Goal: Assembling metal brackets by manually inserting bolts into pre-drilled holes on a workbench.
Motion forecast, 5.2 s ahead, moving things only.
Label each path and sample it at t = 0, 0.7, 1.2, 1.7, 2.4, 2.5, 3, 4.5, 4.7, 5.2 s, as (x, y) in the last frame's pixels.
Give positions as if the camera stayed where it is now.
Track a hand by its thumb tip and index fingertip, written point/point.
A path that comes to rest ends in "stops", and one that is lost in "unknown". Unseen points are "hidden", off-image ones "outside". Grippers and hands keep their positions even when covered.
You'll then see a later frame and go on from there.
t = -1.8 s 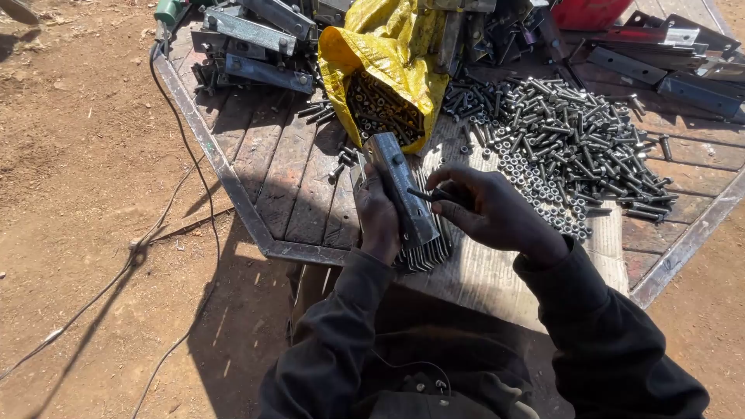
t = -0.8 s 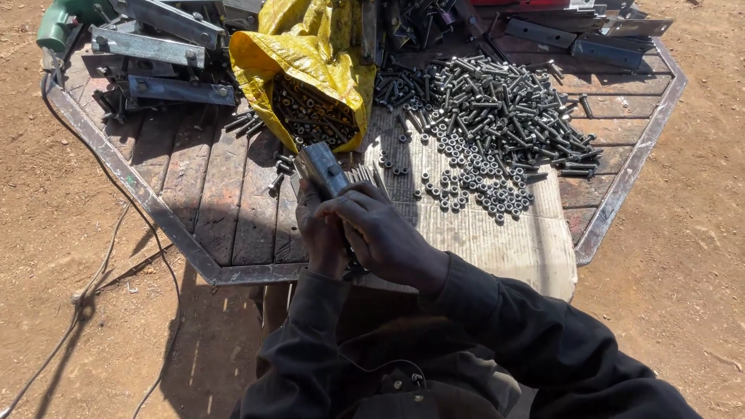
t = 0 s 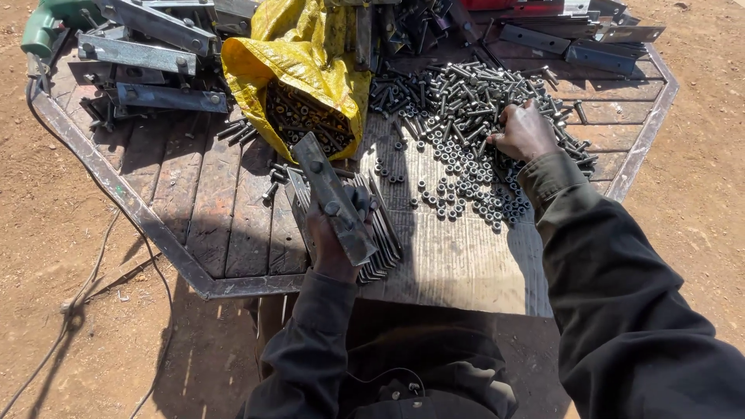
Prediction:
galvanized steel angle bracket: (333, 198) (452, 118) (454, 143) (451, 160) (454, 155) (450, 157) (455, 158) (461, 165) (463, 172) (443, 132)
dark hex bolt: (360, 209) (442, 162) (442, 178) hidden hidden hidden hidden hidden hidden hidden
dark hex bolt: hidden (522, 113) (534, 108) (461, 124) (456, 102) (458, 108) (449, 112) (459, 106) (442, 119) (415, 101)
left hand: (311, 180)/(333, 204) (451, 92)/(449, 111) (456, 116)/(452, 121) (458, 142)/(457, 127) (465, 136)/(463, 117) (464, 138)/(463, 115) (457, 139)/(456, 117) (467, 152)/(464, 126) (460, 155)/(459, 124) (431, 114)/(420, 100)
right hand: (489, 138)/(506, 123) (529, 112)/(530, 105) (535, 102)/(544, 102) (456, 142)/(447, 125) (448, 111)/(451, 81) (449, 117)/(447, 91) (456, 98)/(447, 98) (456, 112)/(451, 98) (446, 123)/(434, 105) (511, 233)/(513, 223)

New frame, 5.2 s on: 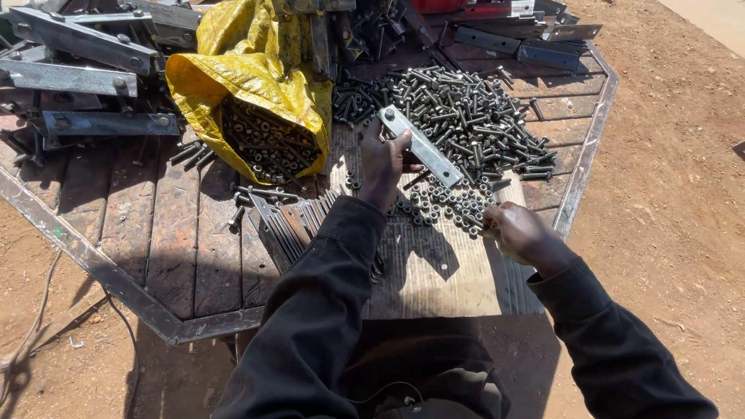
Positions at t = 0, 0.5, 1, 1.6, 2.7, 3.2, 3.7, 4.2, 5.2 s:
galvanized steel angle bracket: (420, 147) (424, 154) (418, 139) (398, 72) stops
dark hex bolt: (489, 219) (461, 179) (446, 163) hidden hidden hidden hidden hidden hidden
dark hex bolt: hidden hidden hidden hidden hidden hidden (472, 150) (459, 203) (455, 208)
left hand: (407, 130)/(395, 115) (417, 134)/(404, 116) (409, 127)/(396, 113) (391, 141)/(373, 131) (407, 153)/(401, 150) (414, 153)/(409, 147) (384, 201)/(341, 185) (367, 246)/(336, 227) (393, 270)/(384, 243)
right hand: (492, 241)/(493, 230) (472, 168)/(468, 159) (422, 173)/(432, 151) (411, 83)/(417, 76) (411, 60)/(413, 66) (409, 27)/(411, 40) (466, 156)/(472, 162) (455, 214)/(457, 204) (456, 218)/(455, 203)

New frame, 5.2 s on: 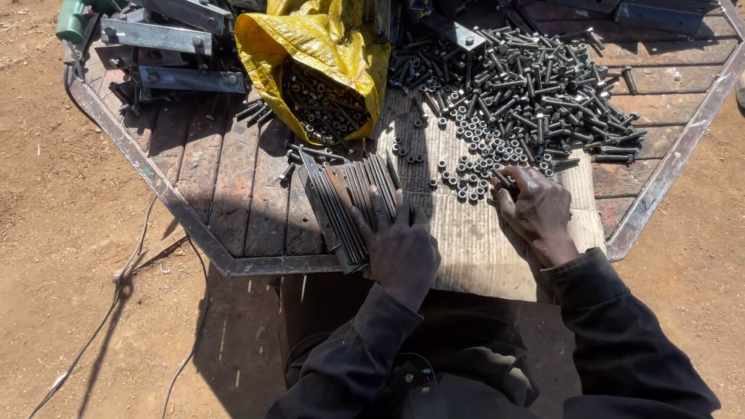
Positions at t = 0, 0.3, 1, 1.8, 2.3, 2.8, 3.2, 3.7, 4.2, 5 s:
galvanized steel angle bracket: (393, 184) (395, 178) (420, 166) (422, 175) (415, 172) (412, 169) (410, 172) (429, 188) (427, 188) (422, 175)
dark hex bolt: (502, 179) (501, 181) (537, 173) (433, 146) (418, 141) (412, 138) (424, 145) hidden hidden hidden
dark hex bolt: hidden hidden hidden hidden hidden hidden (557, 131) (458, 132) (425, 134) (399, 124)
left hand: (425, 235)/(419, 207) (411, 193)/(402, 167) (406, 156)/(409, 147) (412, 161)/(421, 150) (403, 160)/(412, 155) (397, 157)/(405, 158) (406, 157)/(411, 152) (426, 169)/(427, 162) (427, 169)/(428, 162) (406, 160)/(409, 156)
right hand: (502, 189)/(503, 173) (503, 191)/(505, 173) (518, 165)/(526, 165) (428, 140)/(432, 139) (458, 138)/(458, 116) (535, 138)/(545, 131) (563, 125)/(563, 118) (476, 109)/(463, 112) (427, 123)/(428, 121) (484, 118)/(465, 122)

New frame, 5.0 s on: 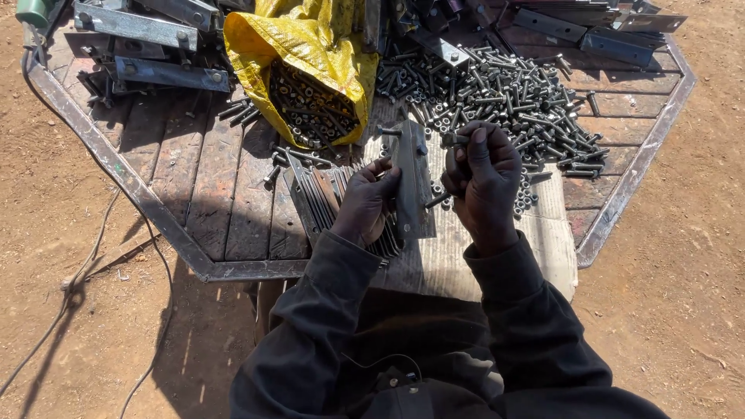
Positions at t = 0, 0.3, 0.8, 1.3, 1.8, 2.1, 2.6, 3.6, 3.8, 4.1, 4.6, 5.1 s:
galvanized steel angle bracket: (412, 182) (409, 180) (412, 177) (409, 179) (418, 186) (405, 159) (410, 36) (418, 49) stops
galvanized steel angle bracket: hidden hidden hidden hidden hidden (291, 206) (291, 206) (291, 206) (291, 206) (291, 206) (308, 221) (282, 205)
dark hex bolt: (456, 139) (462, 153) (510, 148) (423, 214) (438, 228) hidden hidden hidden hidden hidden hidden hidden
dark hex bolt: hidden hidden hidden hidden hidden hidden hidden hidden hidden (314, 65) (346, 105) (430, 230)
dark hex bolt: hidden hidden hidden hidden hidden hidden hidden hidden hidden hidden (352, 155) (437, 274)
left hand: (396, 166)/(398, 163) (390, 165)/(394, 163) (396, 165)/(395, 162) (405, 165)/(393, 160) (415, 172)/(405, 162) (391, 161)/(391, 154) (404, 171)/(402, 146) (395, 174)/(395, 159) (402, 166)/(402, 160) (317, 188)/(309, 169) (298, 194)/(295, 191) (258, 192)/(264, 187)
right hand: (480, 129)/(461, 132) (489, 147)/(468, 146) (518, 151)/(528, 149) (431, 215)/(420, 192) (397, 172)/(401, 118) (399, 190)/(403, 145) (413, 55)/(424, 62) (341, 118)/(347, 109) (331, 90)/(336, 80) (313, 75)/(312, 73) (346, 120)/(334, 86) (435, 246)/(424, 222)

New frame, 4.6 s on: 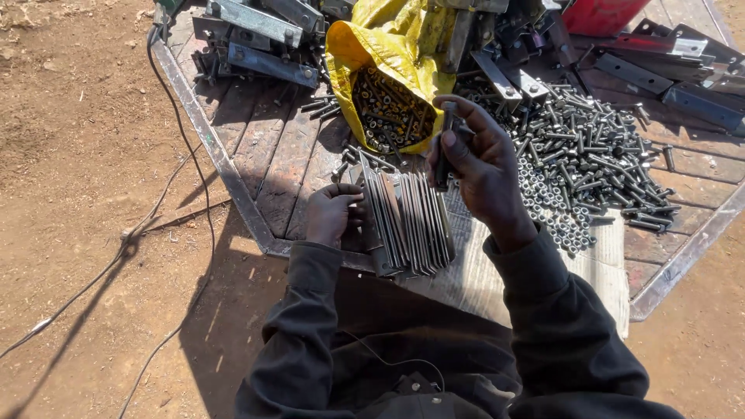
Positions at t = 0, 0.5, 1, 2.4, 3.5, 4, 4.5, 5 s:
galvanized steel angle bracket: (368, 221) (347, 201) (408, 317) (418, 322) (424, 339) (433, 341) (423, 339) (432, 338)
dark hex bolt: (447, 120) (503, 250) (451, 295) (421, 288) (430, 302) (441, 308) (430, 302) (442, 303)
dark hex bolt: (441, 166) (502, 293) hidden (446, 334) (429, 378) (436, 382) (426, 377) (434, 376)
dark hex bolt: hidden hidden hidden hidden hidden hidden (577, 147) (610, 156)
left hand: (364, 194)/(361, 191) (329, 185)/(334, 182) (383, 287)/(398, 279) (414, 281)/(413, 286) (419, 301)/(423, 291) (433, 306)/(436, 288) (422, 302)/(424, 284) (434, 300)/(435, 288)
right hand: (445, 134)/(438, 101) (506, 265)/(497, 241) (439, 298)/(452, 287) (459, 348)/(446, 335) (583, 148)/(602, 139) (546, 147)/(572, 136) (586, 153)/(593, 140) (618, 152)/(613, 134)

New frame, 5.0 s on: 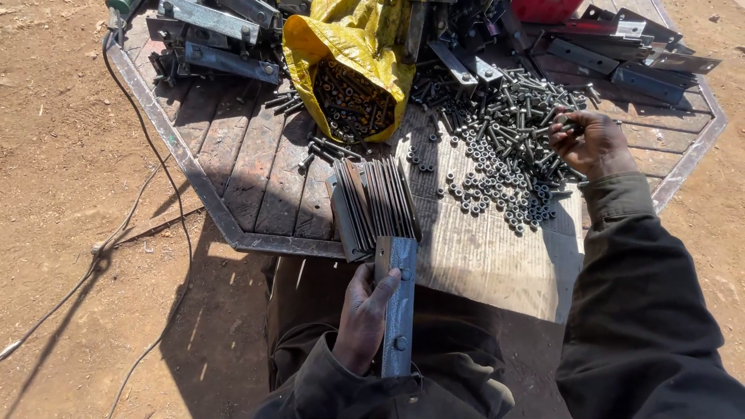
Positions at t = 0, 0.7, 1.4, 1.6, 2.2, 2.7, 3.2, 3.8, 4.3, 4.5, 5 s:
galvanized steel angle bracket: (397, 307) (402, 318) (383, 318) (393, 328) (400, 333) (398, 337) (395, 325) (394, 305) (405, 285) (431, 211) (491, 49)
dark hex bolt: (400, 342) (419, 350) (398, 352) hidden hidden hidden hidden hidden hidden hidden hidden
dark hex bolt: (559, 128) (426, 271) (466, 264) (464, 258) (430, 255) (408, 279) (400, 279) (379, 256) (387, 232) (410, 159) hidden
dark hex bolt: hidden (462, 261) (471, 285) (483, 294) hidden hidden hidden (404, 348) (422, 343) (447, 259) hidden
left hand: (396, 270)/(399, 261) (405, 281)/(409, 280) (380, 273)/(391, 278) (393, 277)/(406, 285) (407, 287)/(413, 285) (408, 291)/(411, 287) (405, 280)/(406, 278) (385, 276)/(386, 263) (395, 252)/(396, 243) (419, 191)/(421, 180) (480, 28)/(482, 32)
right hand: (565, 124)/(560, 108) (460, 277)/(445, 256) (473, 271)/(455, 251) (473, 263)/(455, 247) (428, 259)/(418, 253) (405, 274)/(397, 263) (411, 301)/(397, 274) (410, 344)/(402, 331) (434, 359)/(420, 322) (488, 283)/(477, 269) (520, 285)/(508, 284)

